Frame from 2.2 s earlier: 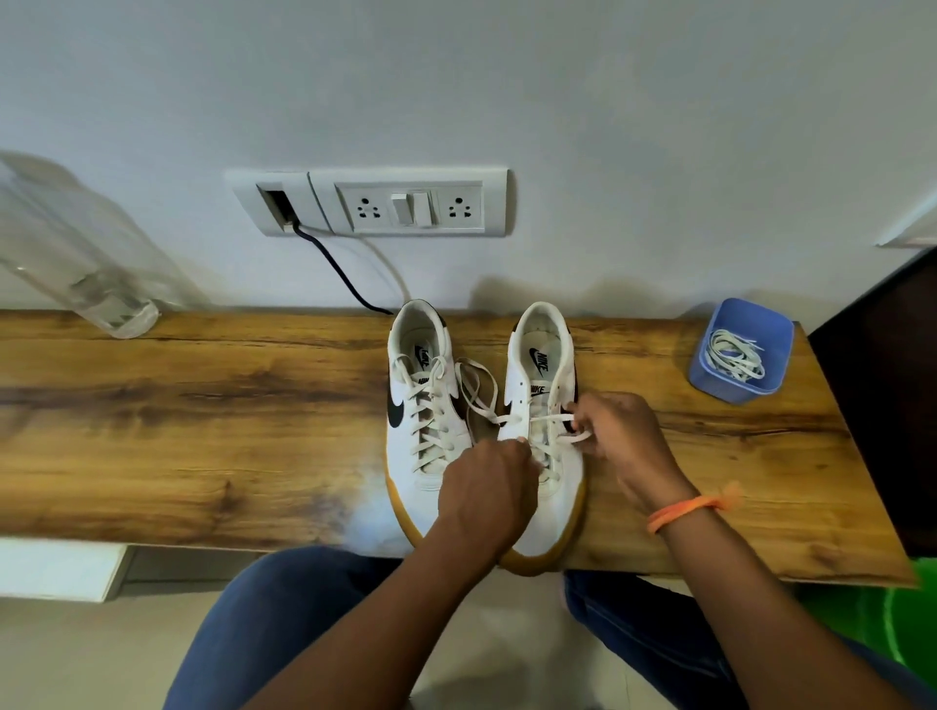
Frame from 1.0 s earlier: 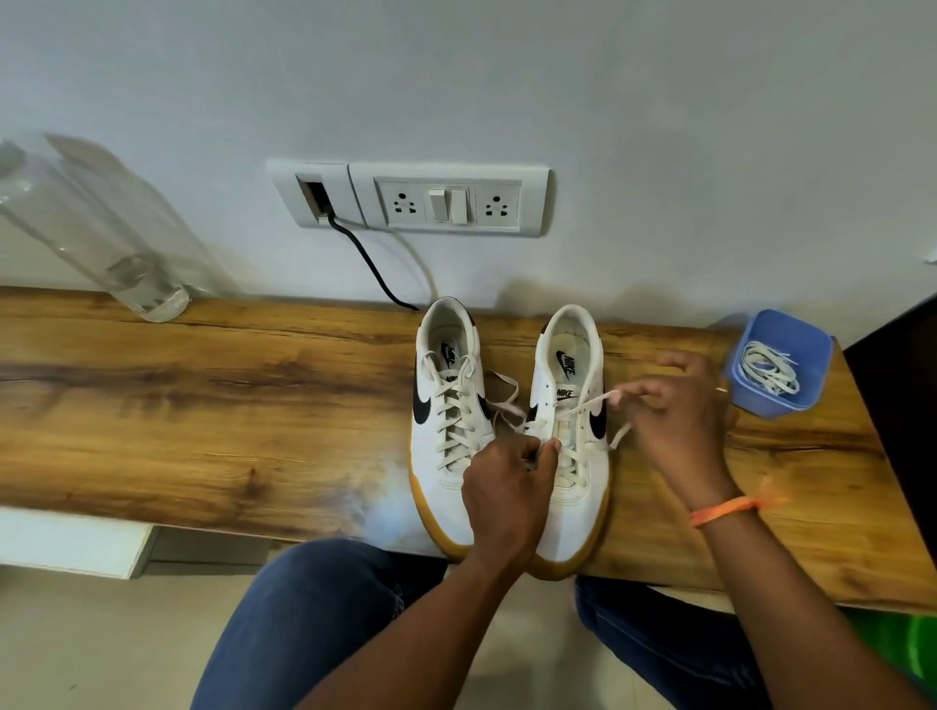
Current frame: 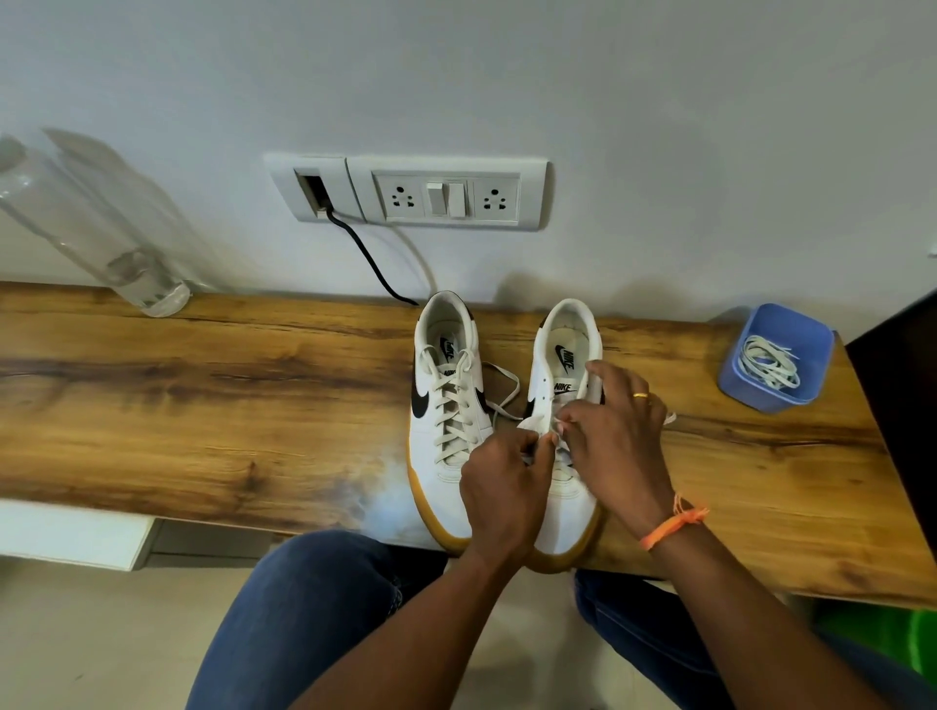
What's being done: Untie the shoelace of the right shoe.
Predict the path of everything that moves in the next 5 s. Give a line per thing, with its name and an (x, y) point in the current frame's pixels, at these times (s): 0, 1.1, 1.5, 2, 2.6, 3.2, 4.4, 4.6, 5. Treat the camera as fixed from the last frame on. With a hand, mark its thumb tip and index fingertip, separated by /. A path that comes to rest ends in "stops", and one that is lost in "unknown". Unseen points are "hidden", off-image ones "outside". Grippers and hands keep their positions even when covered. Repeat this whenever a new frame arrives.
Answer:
white shoelace: (562, 436) (611, 435) (570, 443) (585, 443) (592, 434) (590, 432) (569, 439) (599, 439) (558, 436)
left hand: (549, 430)/(542, 443) (546, 425)/(544, 447) (547, 482)/(554, 439) (546, 529)/(554, 445) (545, 514)/(553, 441) stops
right hand: (570, 438)/(563, 423) (647, 391)/(641, 400) (567, 430)/(564, 427) (606, 436)/(606, 458) (630, 422)/(622, 430) (620, 423)/(616, 428) (587, 433)/(586, 436) (640, 430)/(634, 432) (563, 439)/(563, 436)

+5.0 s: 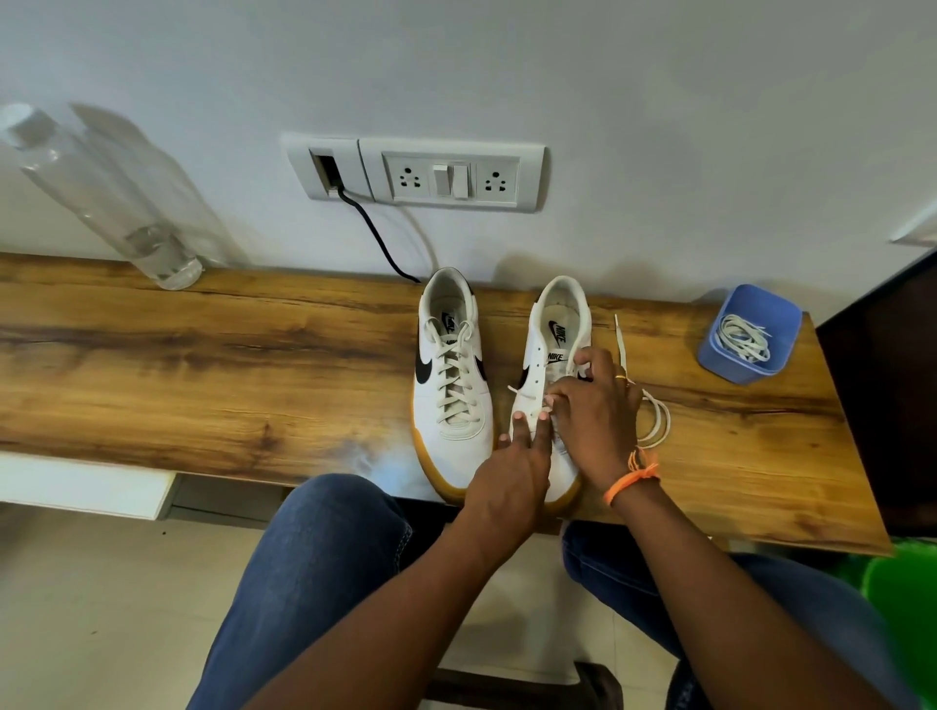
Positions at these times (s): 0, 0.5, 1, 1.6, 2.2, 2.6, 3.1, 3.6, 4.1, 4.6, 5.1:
white shoelace: (549, 400) (566, 406) (622, 414) (565, 412) (576, 412) (596, 401) (567, 398) (570, 398) (565, 399) (553, 394) (574, 401)
left hand: (537, 472)/(542, 403) (528, 474)/(540, 407) (554, 412)/(539, 406) (557, 399)/(551, 408) (553, 401)/(547, 397) (550, 402)/(540, 404) (535, 357)/(535, 352) (553, 387)/(535, 388) (533, 351)/(537, 335) (489, 317)/(497, 321) (545, 382)/(541, 380)
right hand: (554, 402)/(554, 400) (586, 394)/(588, 416) (650, 411)/(651, 420) (591, 398)/(547, 366) (606, 374)/(588, 361) (549, 423)/(567, 426) (549, 424)/(565, 412) (551, 426)/(566, 405) (551, 427)/(565, 414) (549, 424)/(564, 407) (549, 426)/(566, 403)

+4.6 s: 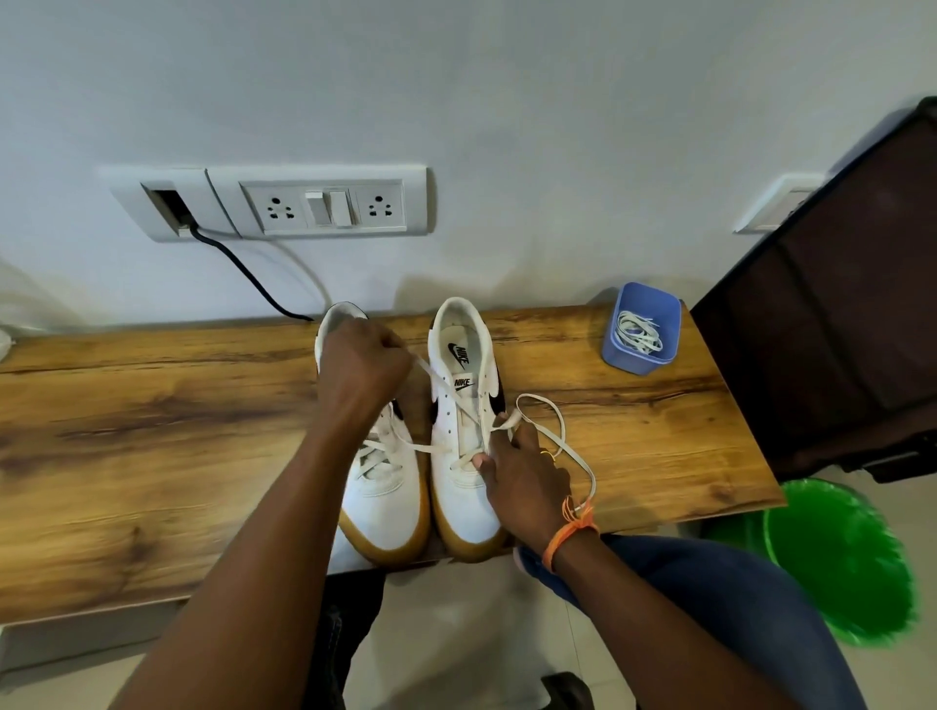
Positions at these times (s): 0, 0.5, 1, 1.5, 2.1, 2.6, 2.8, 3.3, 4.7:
white shoelace: (479, 425) (501, 425) (470, 431) (483, 442) (483, 439) (485, 437) (477, 439) (466, 442) (475, 437)
left hand: (397, 354)/(407, 356) (468, 411)/(463, 409) (409, 366)/(411, 366) (469, 412)/(472, 412) (478, 424)/(485, 419) (478, 411)/(473, 426) (479, 414)/(472, 422) (431, 374)/(421, 391) (438, 449)/(422, 444)
right hand: (479, 454)/(491, 431) (479, 457)/(492, 427) (478, 454)/(496, 415) (509, 428)/(494, 429) (511, 428)/(501, 430) (501, 414)/(496, 422) (486, 401)/(493, 414) (497, 409)/(498, 417) (497, 401)/(490, 397)

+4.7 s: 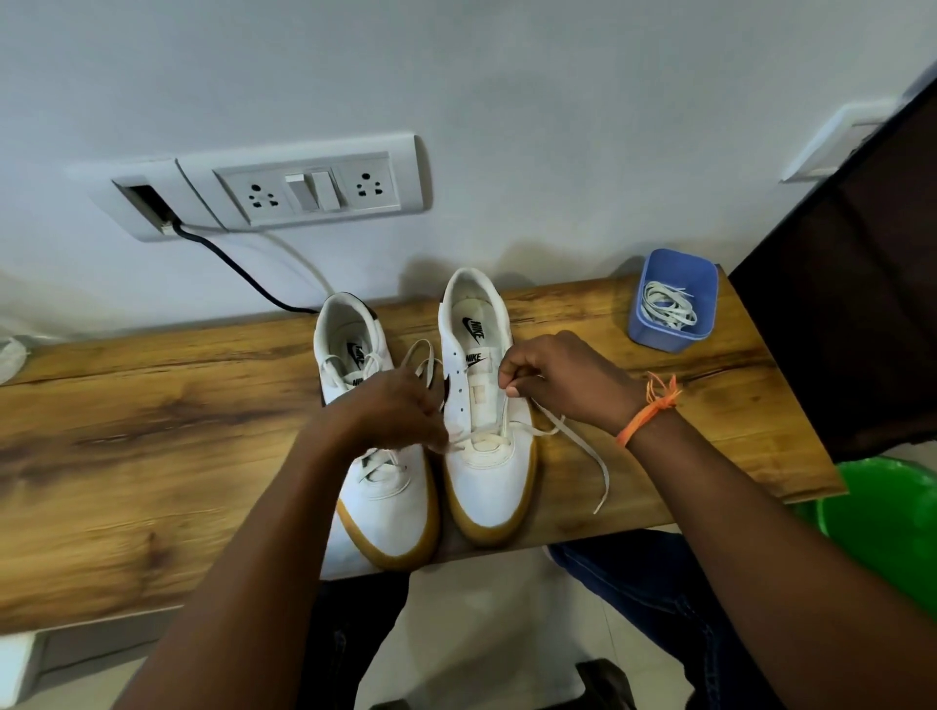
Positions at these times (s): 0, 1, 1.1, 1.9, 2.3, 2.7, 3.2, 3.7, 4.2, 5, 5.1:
white shoelace: (485, 433) (488, 423) (495, 425) (497, 427) (471, 402) (501, 429) (450, 418) (423, 361) (421, 357) (434, 385) (434, 391)
left hand: (444, 448)/(427, 443) (473, 395)/(479, 379) (482, 417)/(492, 403) (488, 414)/(491, 404) (392, 346)/(405, 351) (488, 415)/(494, 411) (433, 359)/(433, 360) (495, 409)/(492, 407) (465, 398)/(474, 387) (452, 452)/(454, 434) (471, 488)/(476, 421)
right hand: (509, 392)/(500, 387) (532, 370)/(499, 373) (530, 371)/(498, 374) (524, 373)/(500, 375) (523, 373)/(501, 374) (521, 372)/(501, 374) (520, 390)/(498, 378) (509, 419)/(490, 385) (516, 415)/(500, 393) (487, 427)/(486, 426) (489, 427)/(490, 430)

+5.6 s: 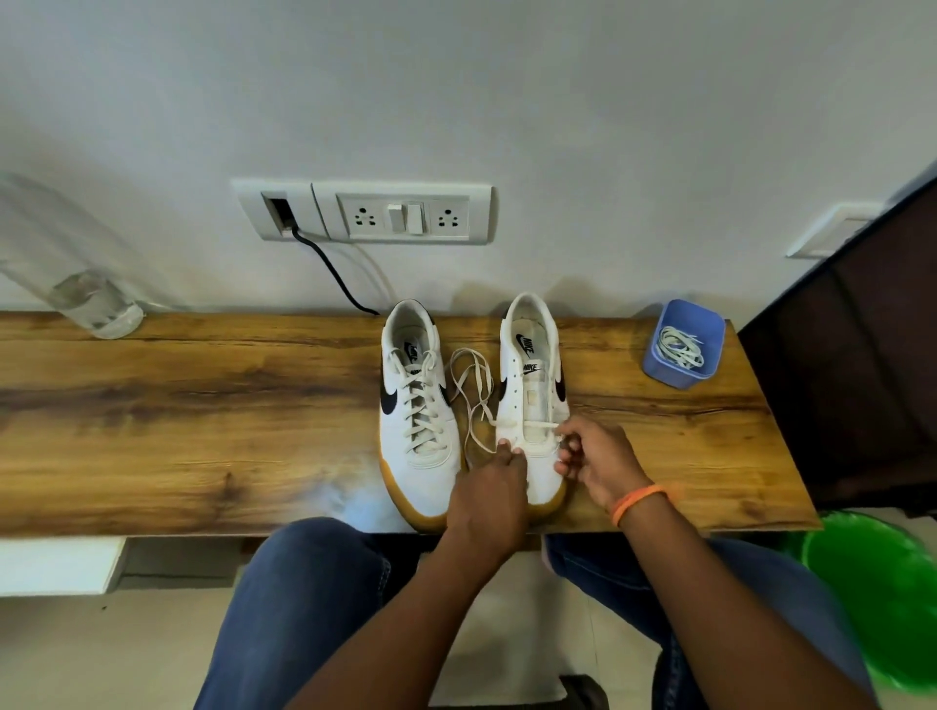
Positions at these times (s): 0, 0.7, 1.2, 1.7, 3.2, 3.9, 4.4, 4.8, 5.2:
white shoelace: (498, 422) (528, 424) (525, 422) (487, 417) (565, 434) (563, 428) (585, 449) (571, 445) (543, 429)
left hand: (519, 483)/(515, 453) (527, 477)/(521, 428) (526, 474)/(520, 428) (529, 475)/(523, 426) (523, 478)/(520, 427) (527, 474)/(521, 427) (527, 475)/(522, 426) (535, 428)/(526, 445) (533, 430)/(519, 446)
right hand: (560, 429)/(562, 433) (597, 403)/(597, 420) (569, 415)/(568, 416) (537, 427)/(534, 429) (607, 408)/(602, 409) (594, 420)/(587, 423) (633, 403)/(624, 400) (564, 401)/(567, 421) (548, 403)/(553, 414)

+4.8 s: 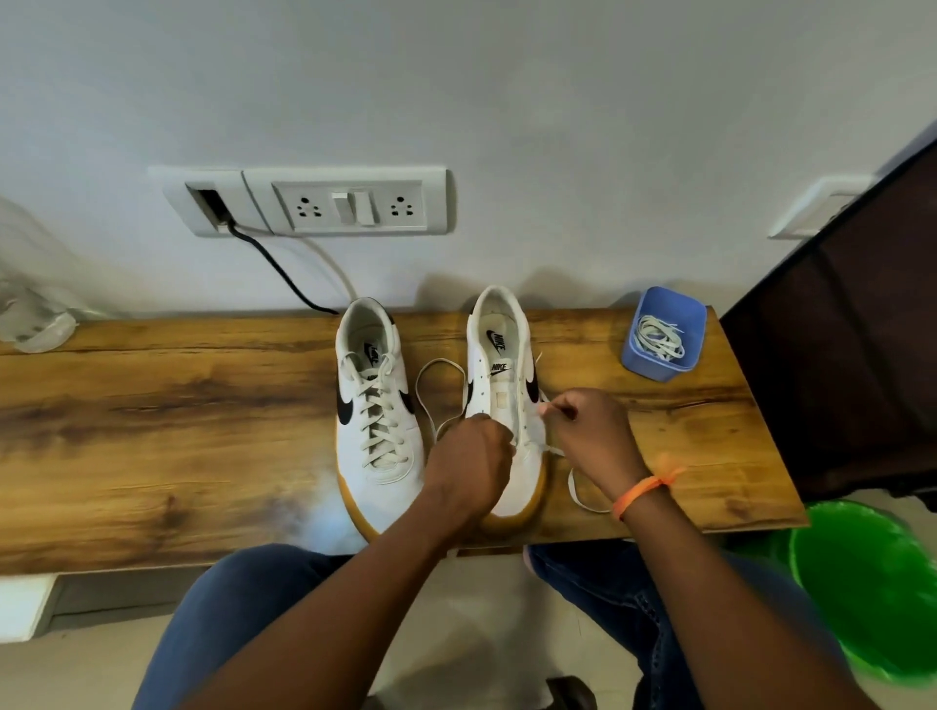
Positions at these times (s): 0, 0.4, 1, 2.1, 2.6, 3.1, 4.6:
white shoelace: (548, 449) (518, 433) (513, 444) (506, 446) (504, 434) (518, 443) (498, 453)
left hand: (509, 433)/(499, 450) (507, 434)/(492, 453) (493, 429)/(497, 440) (465, 403)/(458, 408) (465, 394)/(463, 386) (505, 425)/(505, 418) (484, 407)/(476, 415)
right hand: (539, 402)/(543, 424) (522, 405)/(529, 416) (516, 408)/(525, 413) (517, 414)/(526, 417) (518, 413)/(528, 416) (516, 414)/(525, 416) (495, 480)/(507, 446)

